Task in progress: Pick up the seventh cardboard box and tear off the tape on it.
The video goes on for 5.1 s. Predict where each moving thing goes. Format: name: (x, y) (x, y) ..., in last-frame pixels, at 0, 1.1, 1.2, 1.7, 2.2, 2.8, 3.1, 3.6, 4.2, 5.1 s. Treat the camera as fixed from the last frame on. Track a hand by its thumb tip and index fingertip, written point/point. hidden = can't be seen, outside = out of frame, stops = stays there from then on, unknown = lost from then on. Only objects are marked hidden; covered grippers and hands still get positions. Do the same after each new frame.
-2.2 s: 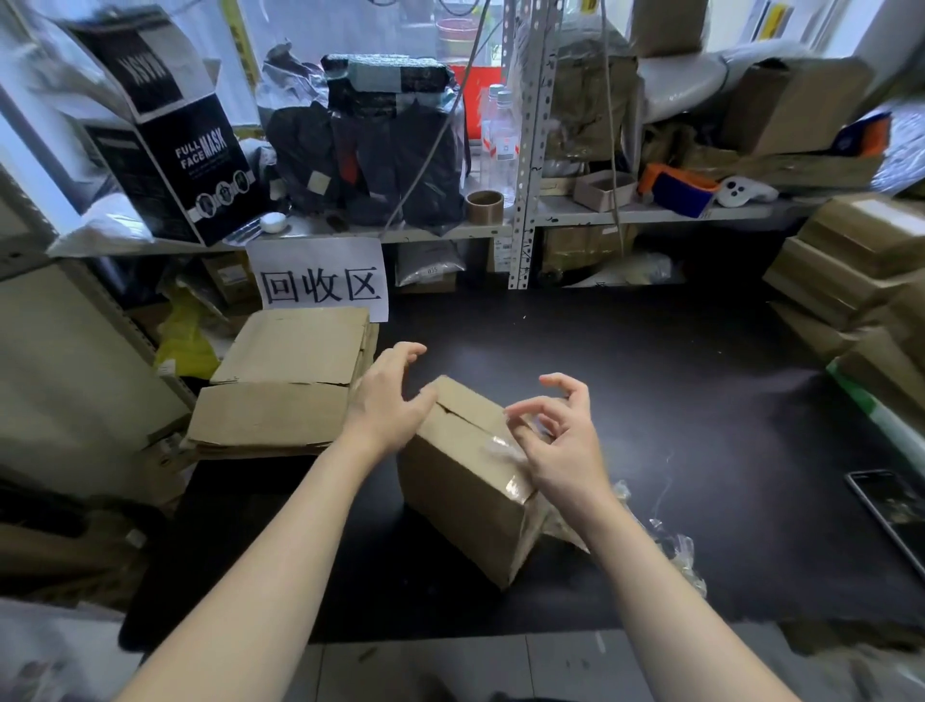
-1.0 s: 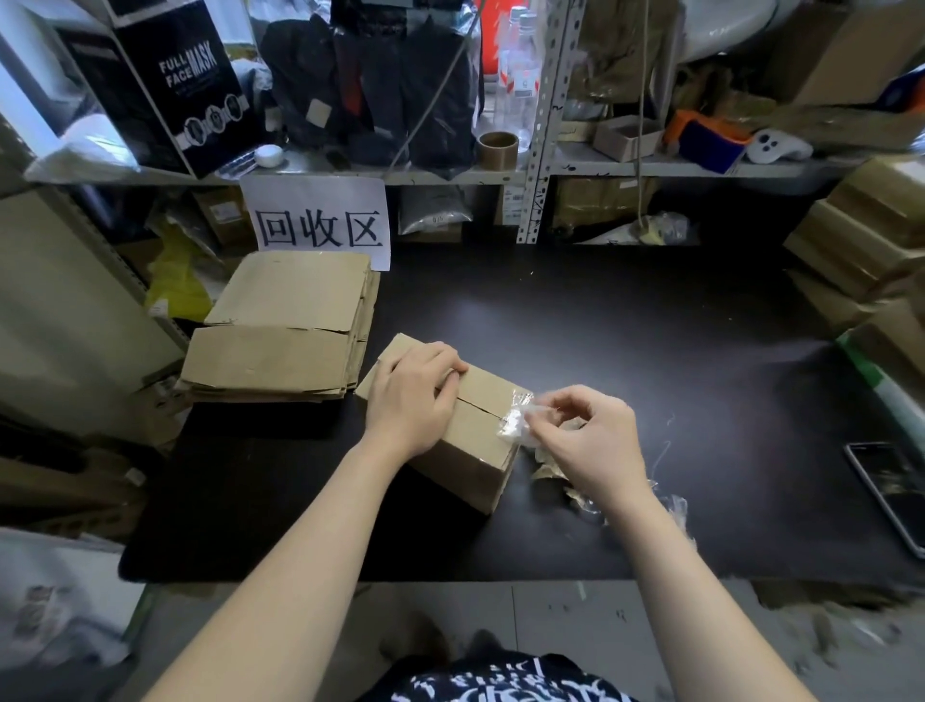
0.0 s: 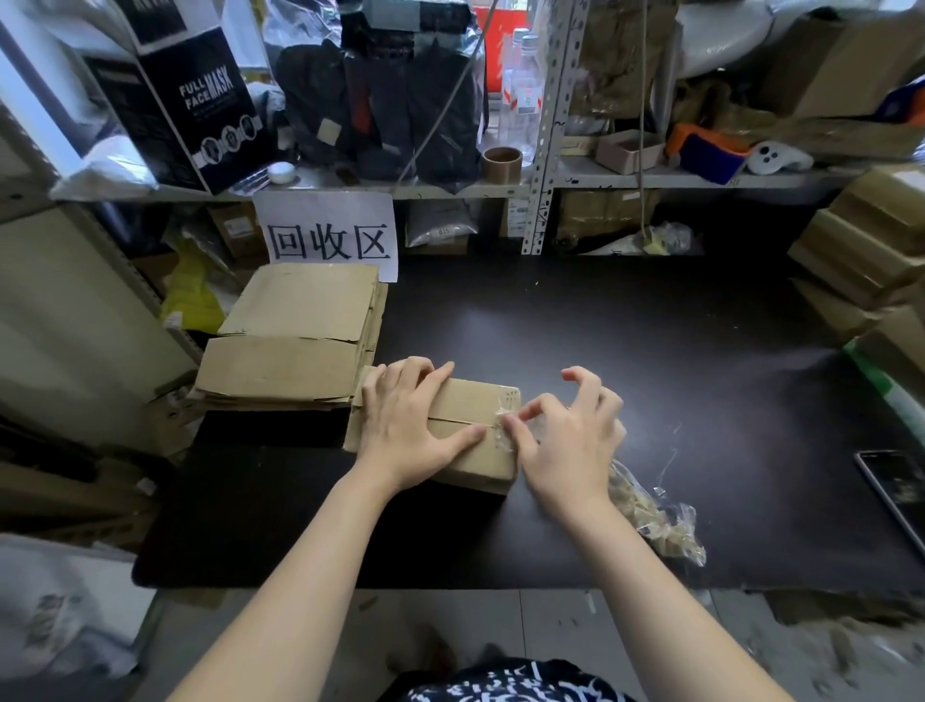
small brown cardboard box: (438, 431) (437, 415) (436, 415) (434, 412) (434, 409) (436, 409) (434, 408) (438, 412) (437, 406) (437, 397)
strip of clear packing tape: (506, 423) (498, 443) (499, 443) (496, 437) (501, 438) (502, 442) (502, 440) (505, 446) (505, 440) (510, 426)
left hand: (485, 425)/(450, 365) (472, 459)/(465, 427) (472, 459)/(465, 428) (465, 453)/(458, 424) (470, 451)/(459, 420) (467, 453)/(459, 424) (468, 453)/(458, 424) (470, 459)/(461, 428) (473, 450)/(464, 418) (474, 431)/(461, 408)
right hand: (509, 415)/(524, 423) (502, 450)/(505, 435) (505, 447)/(506, 436) (512, 450)/(506, 438) (513, 442)/(511, 447) (509, 457)/(508, 451) (516, 446)/(516, 451) (509, 455)/(506, 454) (516, 440)/(508, 441) (516, 428)/(519, 438)

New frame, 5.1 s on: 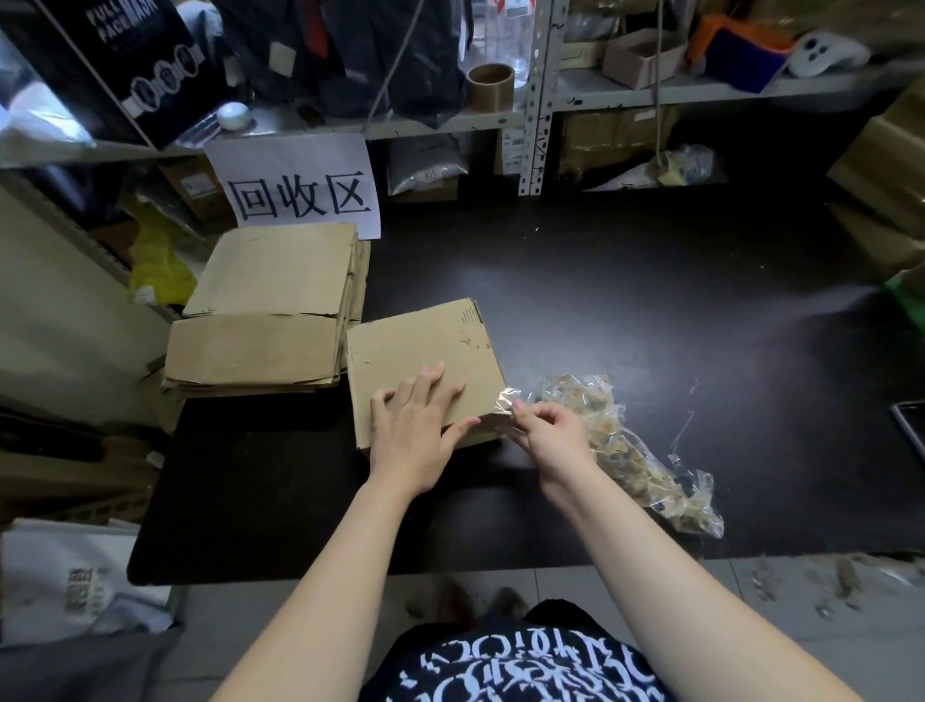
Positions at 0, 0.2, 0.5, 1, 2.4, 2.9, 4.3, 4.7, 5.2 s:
small brown cardboard box: (426, 375) (423, 369) (422, 368) (424, 344) (465, 354) (465, 356) (468, 353) (469, 354) (475, 349)
strip of clear packing tape: (509, 402) (515, 412) (511, 400) (507, 380) (551, 364) (542, 380) (535, 365) (581, 320) (587, 407)
left hand: (469, 412)/(454, 384) (465, 402)/(449, 380) (457, 389)/(444, 373) (478, 387)/(468, 332) (487, 402)/(477, 350) (490, 405)/(475, 351) (488, 400)/(483, 350) (484, 410)/(479, 359) (498, 397)/(484, 343)
right hand: (516, 404)/(519, 416) (523, 409)/(528, 417) (507, 399)/(532, 404) (514, 372)/(529, 380) (579, 375)/(606, 357) (548, 363)/(538, 372) (550, 357)/(548, 350) (609, 330)/(607, 324) (580, 407)/(595, 384)

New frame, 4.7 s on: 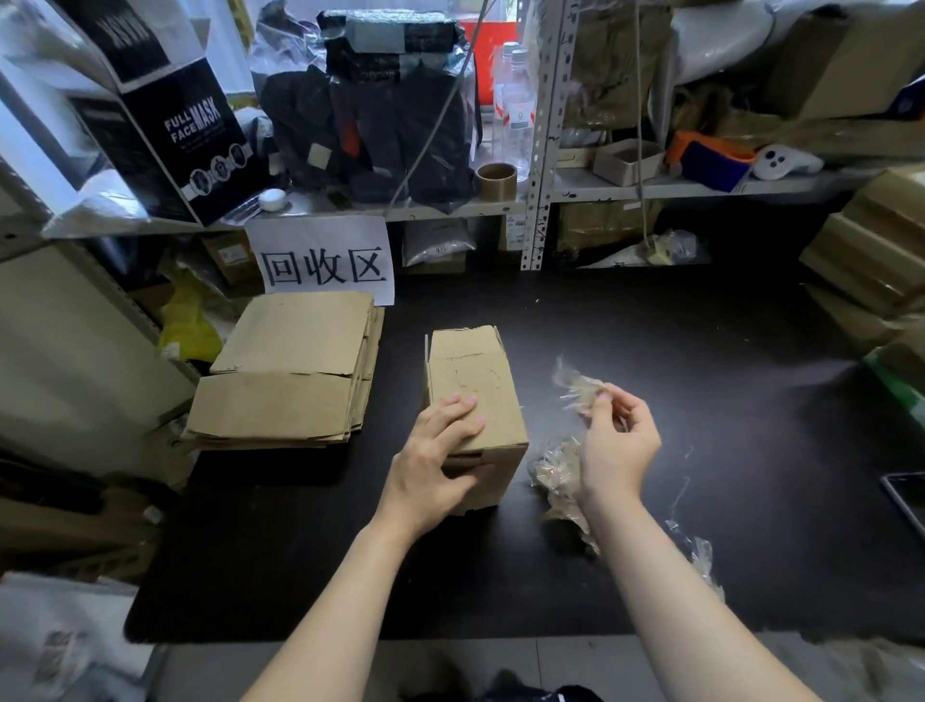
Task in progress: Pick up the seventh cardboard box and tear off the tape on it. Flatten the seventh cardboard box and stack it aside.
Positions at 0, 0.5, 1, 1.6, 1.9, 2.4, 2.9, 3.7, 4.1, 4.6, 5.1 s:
small brown cardboard box: (474, 415) (480, 411) (470, 411) (436, 410) (438, 390) (457, 363) (463, 358) (425, 367) (431, 397) (375, 388) (271, 353)
strip of clear packing tape: (577, 386) (584, 469) hidden hidden hidden hidden hidden hidden hidden hidden hidden
left hand: (487, 469)/(483, 421) (501, 456)/(488, 406) (486, 423)/(458, 362) (402, 393)/(382, 362) (429, 414)/(412, 354) (452, 418)/(420, 338) (433, 371)/(384, 327) (447, 356)/(432, 376) (399, 383)/(404, 372) (309, 370)/(277, 374) (253, 385)/(192, 346)
right hand: (602, 397)/(600, 391) (578, 469)/(592, 447) (491, 474)/(510, 419) (469, 471)/(496, 423) (470, 447)/(497, 410) (498, 436)/(517, 385) (502, 425)/(541, 391) (491, 437)/(487, 388) (479, 437)/(494, 401) (433, 428)/(474, 398) (329, 393)/(348, 364)

